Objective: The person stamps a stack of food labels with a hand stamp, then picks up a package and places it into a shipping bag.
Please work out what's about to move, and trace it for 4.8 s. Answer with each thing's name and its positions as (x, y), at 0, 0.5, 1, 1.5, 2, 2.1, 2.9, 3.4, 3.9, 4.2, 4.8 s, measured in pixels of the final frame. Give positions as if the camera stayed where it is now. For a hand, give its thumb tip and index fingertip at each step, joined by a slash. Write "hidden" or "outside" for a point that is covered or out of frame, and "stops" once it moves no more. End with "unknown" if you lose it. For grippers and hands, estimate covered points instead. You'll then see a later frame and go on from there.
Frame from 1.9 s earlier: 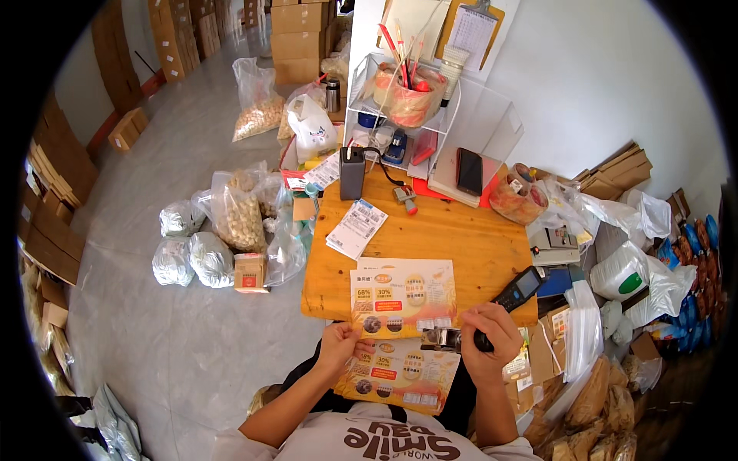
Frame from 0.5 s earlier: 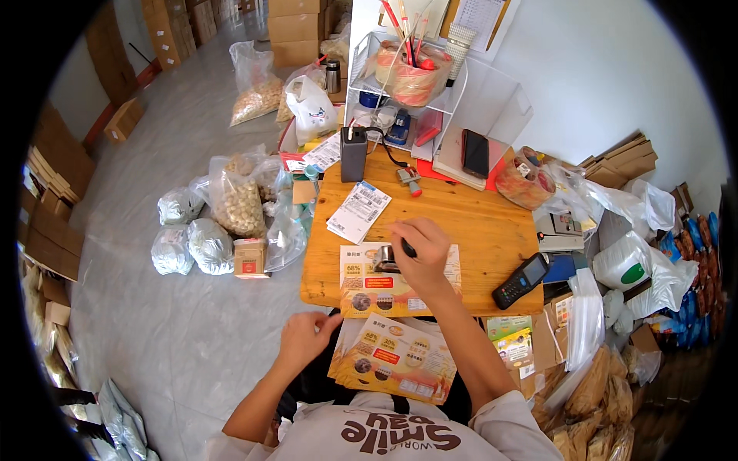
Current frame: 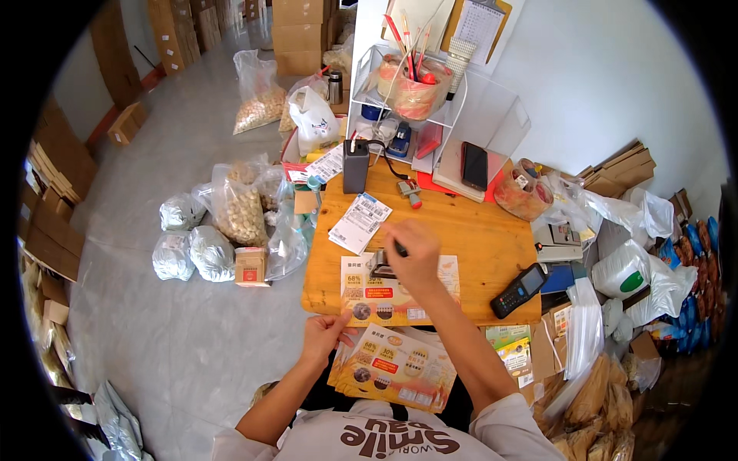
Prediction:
hand stamp with black knob: (385, 260) (455, 264) (402, 264) (427, 263) (433, 267) (421, 264) (438, 257) (425, 266) (402, 267) (425, 264) (436, 269)
yellow food label: (399, 292) (409, 312) (403, 370) (403, 370) hidden hidden hidden hidden hidden hidden hidden
yellow food label: hidden hidden (408, 291) (406, 297) (397, 338) (401, 365) (402, 369) hidden hidden hidden hidden
yellow food label: hidden hidden hidden hidden (408, 287) (408, 287) (402, 296) (397, 336) (400, 369) (400, 369) hidden
yellow food label: hidden hidden hidden hidden hidden hidden hidden (407, 287) (407, 287) (403, 295) (392, 292)
left hand: (348, 313)/(351, 328) (357, 330)/(361, 331) (351, 330)/(340, 341) (363, 316)/(368, 329) (350, 356)/(350, 357) (354, 370)/(351, 372) (363, 321)/(370, 327) (355, 358)/(357, 358) (358, 317)/(359, 332) (364, 319)/(368, 327) (342, 323)/(340, 327)
right hand: (392, 236)/(389, 229) (472, 234)/(472, 226) (407, 242)/(405, 237) (442, 235)/(441, 225) (445, 238)/(444, 231) (431, 237)/(429, 231) (455, 229)/(455, 217) (438, 237)/(435, 231) (407, 246)/(405, 242) (439, 236)/(437, 224) (452, 240)/(452, 232)

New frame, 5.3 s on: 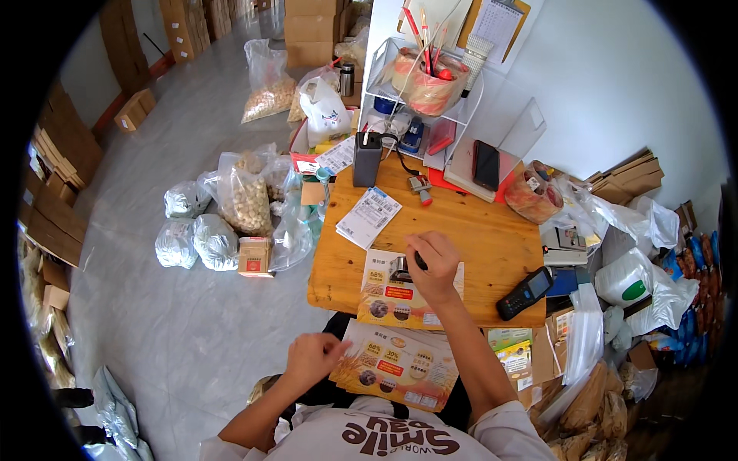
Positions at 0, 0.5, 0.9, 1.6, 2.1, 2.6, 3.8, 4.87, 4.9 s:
hand stamp with black knob: (405, 267) (413, 264) (450, 284) (414, 272) (399, 270) (440, 280) (403, 270) (429, 271) (425, 269)
yellow food label: (409, 292) (408, 291) (405, 301) (400, 361) (395, 367) hidden hidden hidden hidden
left hand: (348, 344)/(338, 350) (367, 312)/(369, 326) (363, 320)/(371, 323) (358, 370)/(355, 378) (363, 319)/(365, 330) (364, 320)/(374, 323) (362, 317)/(362, 327) (348, 344)/(348, 349) (351, 353)/(349, 358)
right hand: (413, 244)/(411, 239) (426, 238)/(422, 230) (472, 254)/(468, 246) (425, 247)/(425, 242) (405, 249)/(404, 243) (458, 246)/(458, 237) (409, 248)/(408, 242) (446, 244)/(445, 237) (441, 243)/(440, 236)

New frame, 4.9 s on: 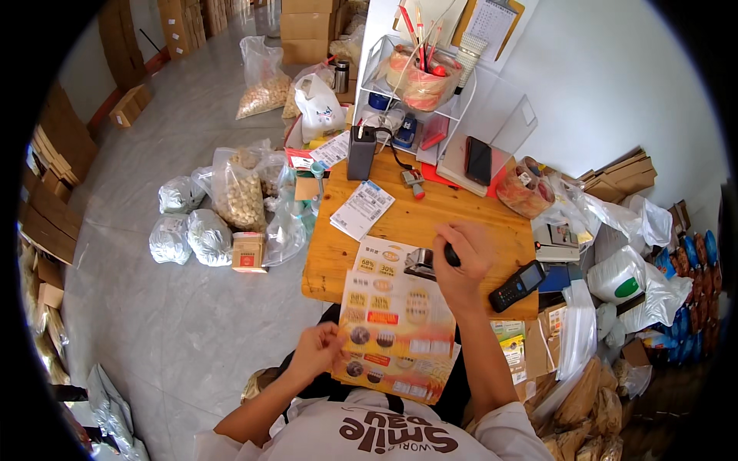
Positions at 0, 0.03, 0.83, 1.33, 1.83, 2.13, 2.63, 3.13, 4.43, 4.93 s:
hand stamp with black knob: (427, 262) (422, 260) (425, 255) (434, 266) (400, 277) (393, 289) (392, 285) (446, 265) (440, 254) (448, 282)
yellow food label: (397, 318) (398, 327) (394, 360) hidden hidden hidden hidden hidden hidden hidden
yellow food label: hidden hidden (398, 292) (390, 302) (396, 351) (395, 362) (395, 362) (395, 362) hidden hidden
left hand: (345, 336)/(344, 341) (347, 344)/(346, 350) (356, 306)/(360, 317) (349, 333)/(350, 323) (357, 369)/(362, 358) (344, 359)/(332, 353) (350, 308)/(355, 324) (357, 307)/(359, 315) (360, 299)/(360, 315) (356, 309)/(361, 321)
right hand: (443, 236)/(443, 228) (438, 235)/(438, 227) (445, 229)/(444, 216) (452, 238)/(452, 228) (411, 252)/(410, 245) (399, 266)/(397, 263) (402, 260)/(399, 257) (465, 232)/(464, 222) (463, 225)/(463, 215) (469, 255)/(469, 246)

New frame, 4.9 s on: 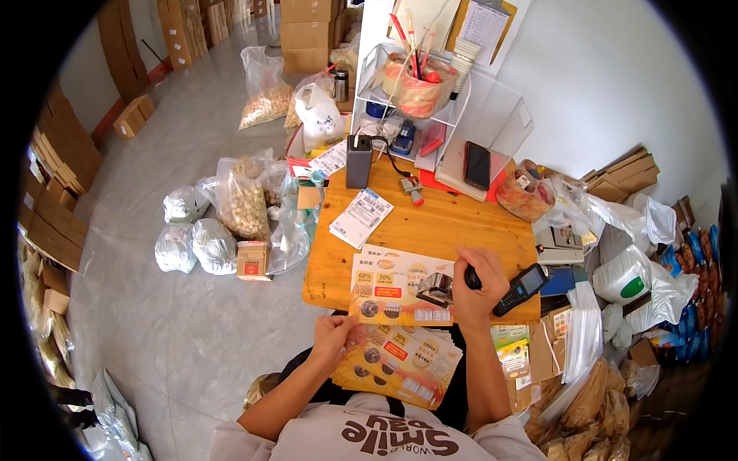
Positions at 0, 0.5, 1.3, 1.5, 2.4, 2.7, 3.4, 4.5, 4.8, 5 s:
hand stamp with black knob: (443, 287) (416, 275) (404, 281) (424, 274) (480, 254) stops
stack of yellow food labels: (398, 365) (398, 365) (398, 365) (398, 365) (398, 365) (398, 365) (393, 368) (404, 285) (409, 281) (390, 277)
yellow food label: (401, 293) (394, 335) (395, 360) (395, 360) hidden hidden hidden hidden hidden hidden
yellow food label: hidden (402, 293) (402, 293) (403, 303) (395, 284) (407, 369) hidden hidden hidden hidden
left hand: (355, 315)/(360, 327) (341, 350)/(344, 358) (349, 319)/(351, 331) (354, 307)/(358, 320) (321, 310)/(323, 308) (337, 368)/(335, 363) (354, 373)/(353, 350) (363, 294)/(363, 272) (364, 298)/(364, 282) (345, 299)/(342, 277)
right hand: (463, 259)/(463, 250) (427, 250)/(427, 242) (412, 260)/(411, 252) (446, 241)/(446, 234) (506, 251)/(528, 223) (466, 353)/(473, 342) (423, 377)/(462, 349) (434, 302)/(466, 278) (436, 303)/(456, 282) (424, 301)/(442, 285)

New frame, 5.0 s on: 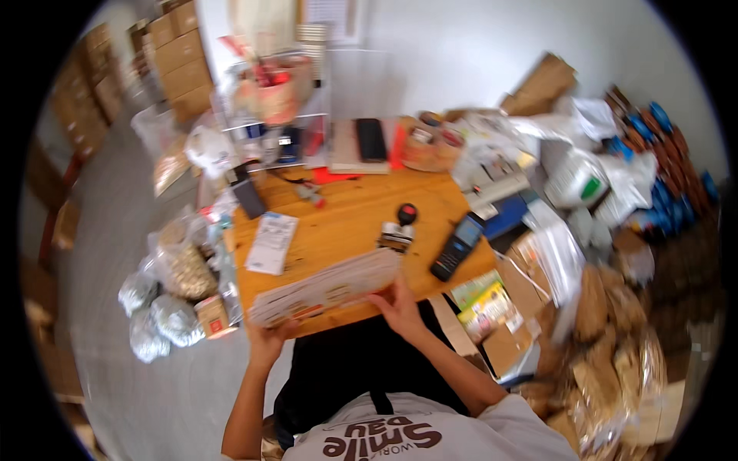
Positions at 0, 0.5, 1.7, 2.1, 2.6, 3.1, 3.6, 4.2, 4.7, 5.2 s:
stack of yellow food labels: (326, 289) (326, 327) (287, 322) (294, 322) (321, 328) (389, 345) (404, 337) (417, 365) (487, 321) (528, 317)
white shipping label: (230, 200) (230, 200) (230, 200) (230, 200) (230, 200) (230, 200) (209, 208) (190, 215) (400, 237) (533, 243)
gray plastic shipping bag: hidden (549, 347) (527, 366) (539, 363) (561, 330) (506, 356) (510, 323) (548, 312) (659, 348) hidden
left hand: (297, 324)/(286, 304) (292, 357)/(287, 327) (258, 336)/(254, 318) (264, 331)/(264, 317) (287, 350)/(278, 326) (345, 367)/(342, 344) (217, 216)/(221, 227) (180, 243)/(182, 244) (316, 294)/(338, 290) (447, 250)/(452, 259)
right hand: (373, 297)/(384, 274) (440, 346)/(434, 327) (495, 388)/(496, 387) (542, 381)/(546, 376) (550, 335)/(546, 326) (432, 375)/(425, 344) (444, 351)/(442, 323) (472, 375)/(459, 368) (543, 381)/(521, 365) (588, 362)/(556, 349)

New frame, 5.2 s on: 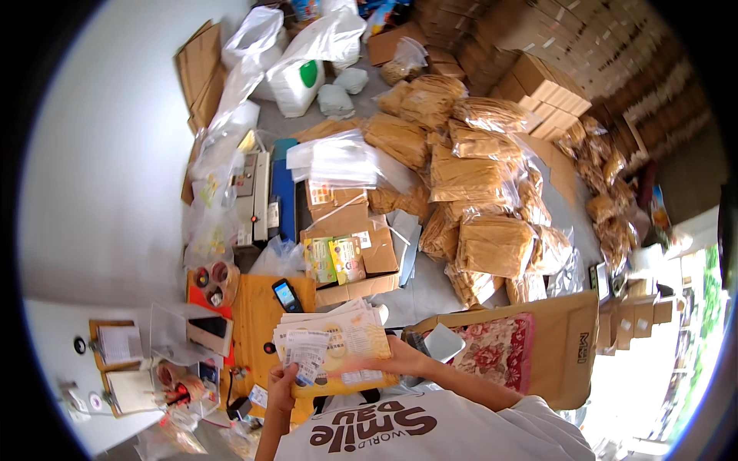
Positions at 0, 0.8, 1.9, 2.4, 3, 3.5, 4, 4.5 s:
stack of yellow food labels: (338, 349) (297, 314) (348, 229) (384, 256) (374, 276) (397, 294) stops
white shipping label: (304, 355) (279, 293) (341, 197) (387, 224) (391, 249) (407, 268) hidden hidden
gray plastic shipping bag: (441, 343) (502, 333) hidden (513, 401) (477, 291) (436, 254) (427, 253) (431, 256)
tan folding chair with floral cushion: (513, 349) (495, 366) (518, 360) (505, 387) (507, 326) hidden hidden hidden
left hand: (295, 367)/(299, 362) (258, 315)/(261, 312) (311, 209)/(313, 209) (352, 245)/(352, 245) (361, 283)/(361, 281) (391, 304)/(391, 300) (398, 304)/(400, 293) (395, 307)/(397, 296)
right hand: (365, 365)/(359, 349) (530, 340)/(535, 337) (540, 324)/(544, 318) (533, 388)/(534, 386) (458, 258)/(455, 256) (425, 227)/(423, 225) (398, 216)/(394, 213) (414, 222)/(414, 224)

